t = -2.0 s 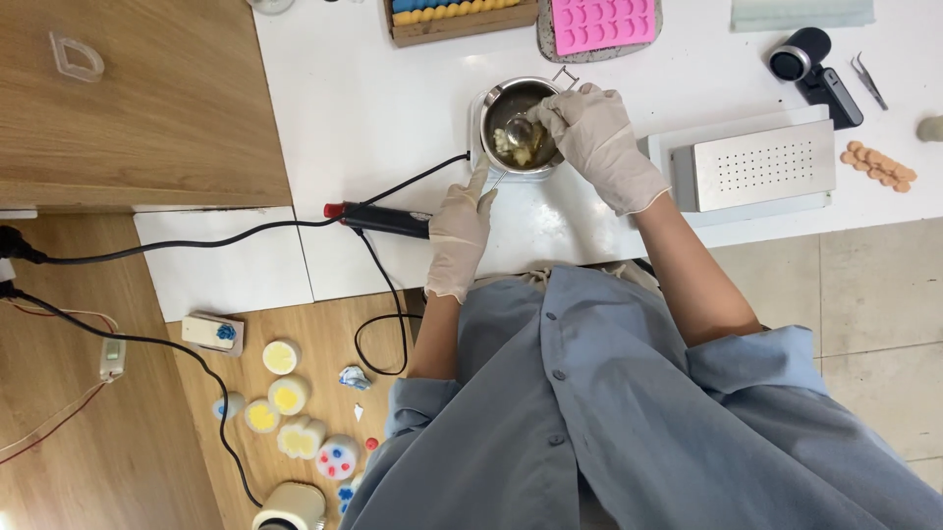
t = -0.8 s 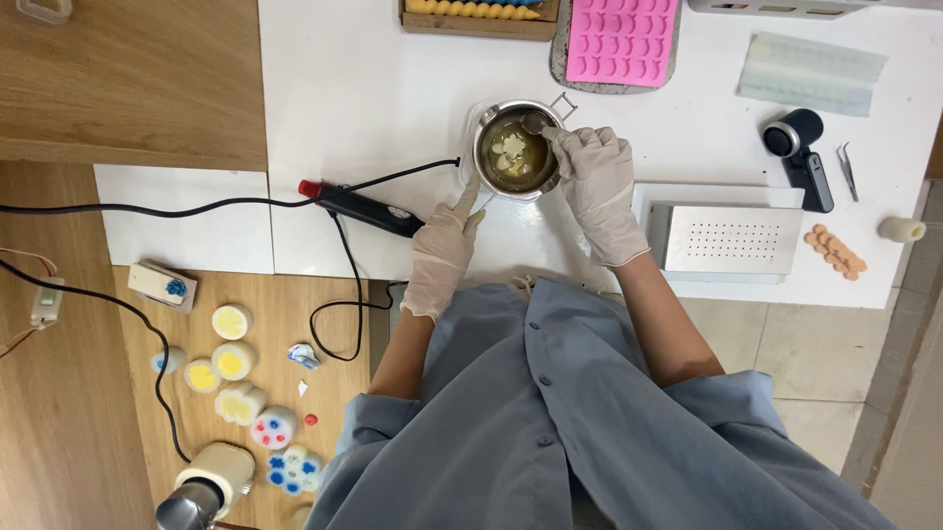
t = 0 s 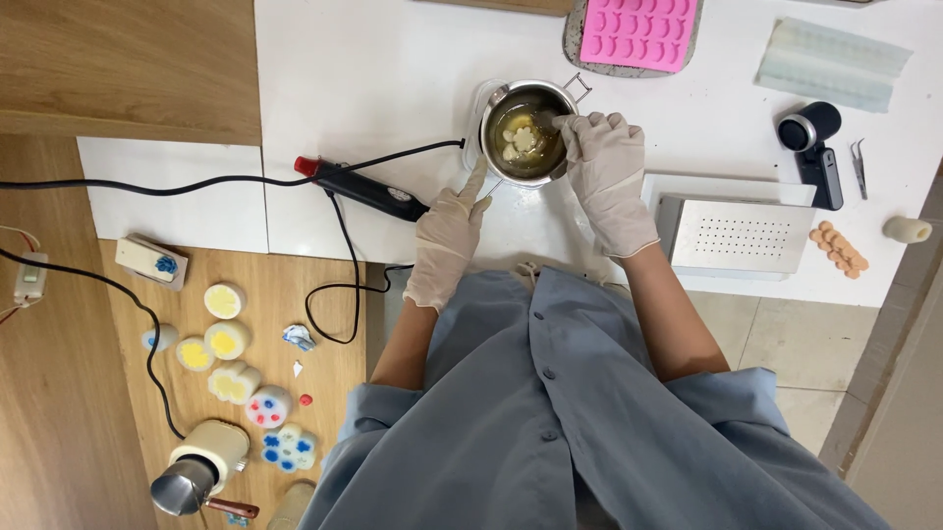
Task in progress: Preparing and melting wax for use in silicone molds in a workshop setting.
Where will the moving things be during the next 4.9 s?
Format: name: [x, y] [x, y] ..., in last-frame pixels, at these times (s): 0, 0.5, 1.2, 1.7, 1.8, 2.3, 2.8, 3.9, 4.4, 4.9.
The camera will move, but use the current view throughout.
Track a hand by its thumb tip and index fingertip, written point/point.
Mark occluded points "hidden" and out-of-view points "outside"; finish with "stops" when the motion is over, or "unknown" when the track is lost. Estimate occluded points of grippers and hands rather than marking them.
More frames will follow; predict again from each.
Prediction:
metal spoon: [548, 121] [540, 132] [523, 155] [545, 134] [546, 134] [554, 126] [544, 129] [543, 114] [546, 118] [549, 126]
right hand: [569, 130]/[564, 123] [573, 123]/[562, 130] [543, 159]/[541, 156] [568, 142]/[564, 133] [568, 139]/[565, 131] [572, 123]/[573, 124] [562, 127]/[564, 127] [562, 119]/[559, 114] [564, 124]/[561, 119] [566, 125]/[567, 120]

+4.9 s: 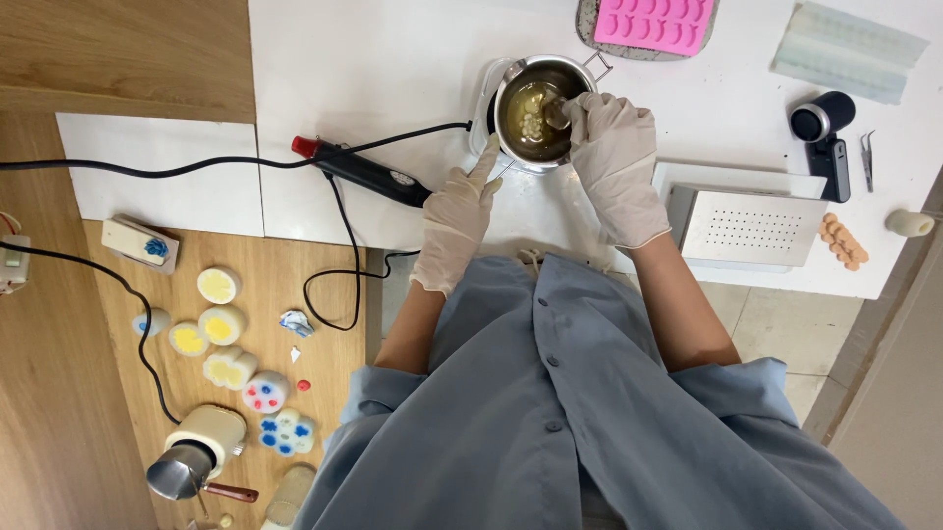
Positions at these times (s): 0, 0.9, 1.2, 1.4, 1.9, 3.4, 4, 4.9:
metal spoon: [557, 112] [551, 107] [555, 112] [552, 108] [557, 113] [573, 128] [550, 125] [541, 135]
right hand: [574, 111]/[575, 106] [565, 106]/[569, 101] [561, 109]/[568, 110] [565, 109]/[571, 108] [569, 107]/[574, 110] [604, 112]/[594, 120] [567, 118]/[569, 123] [566, 118]/[567, 126]

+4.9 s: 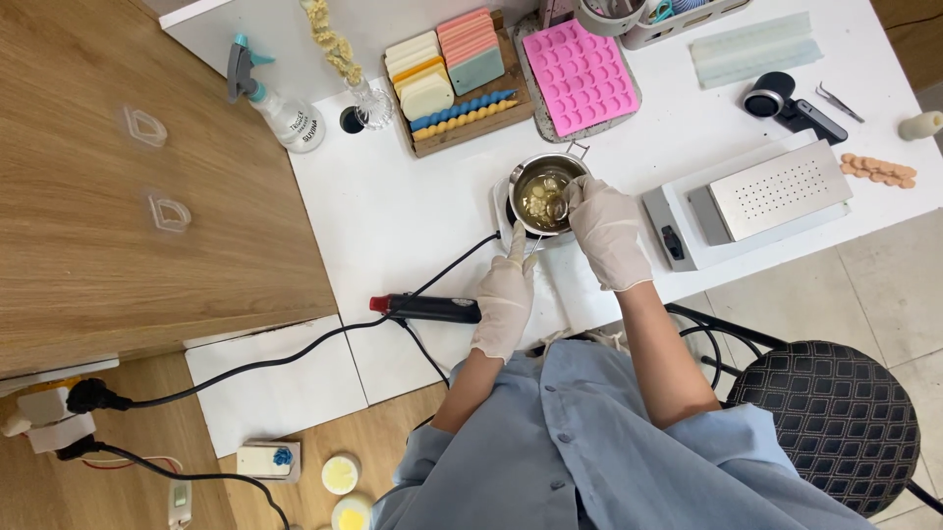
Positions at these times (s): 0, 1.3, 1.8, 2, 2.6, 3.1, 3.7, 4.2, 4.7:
metal spoon: [560, 206] [559, 200] [546, 187] [549, 196] [560, 190] [560, 206] [554, 209] [556, 211] [558, 200]

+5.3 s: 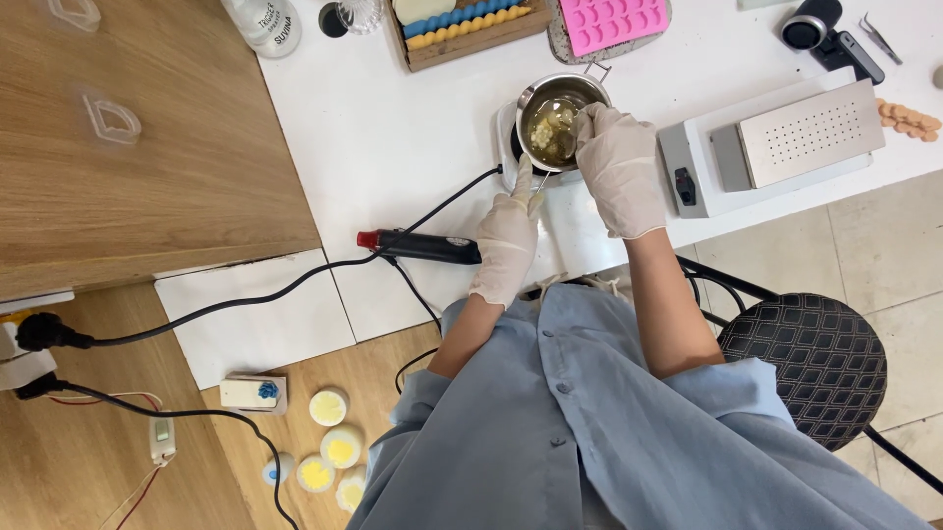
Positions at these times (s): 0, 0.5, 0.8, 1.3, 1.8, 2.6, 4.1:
metal spoon: [567, 143] [570, 133] [571, 143] [571, 133] [579, 116] [589, 116] [581, 123]
left hand: [540, 199]/[524, 158] [540, 200]/[524, 158] [541, 199]/[524, 159] [543, 198]/[526, 157] [543, 199]/[528, 156] [543, 196]/[527, 150] [559, 202]/[542, 160]
right hand: [582, 113]/[585, 122] [591, 103]/[592, 119] [591, 109]/[592, 120] [591, 105]/[591, 118] [598, 93]/[597, 104] [598, 97]/[603, 101] [598, 117]/[602, 117]

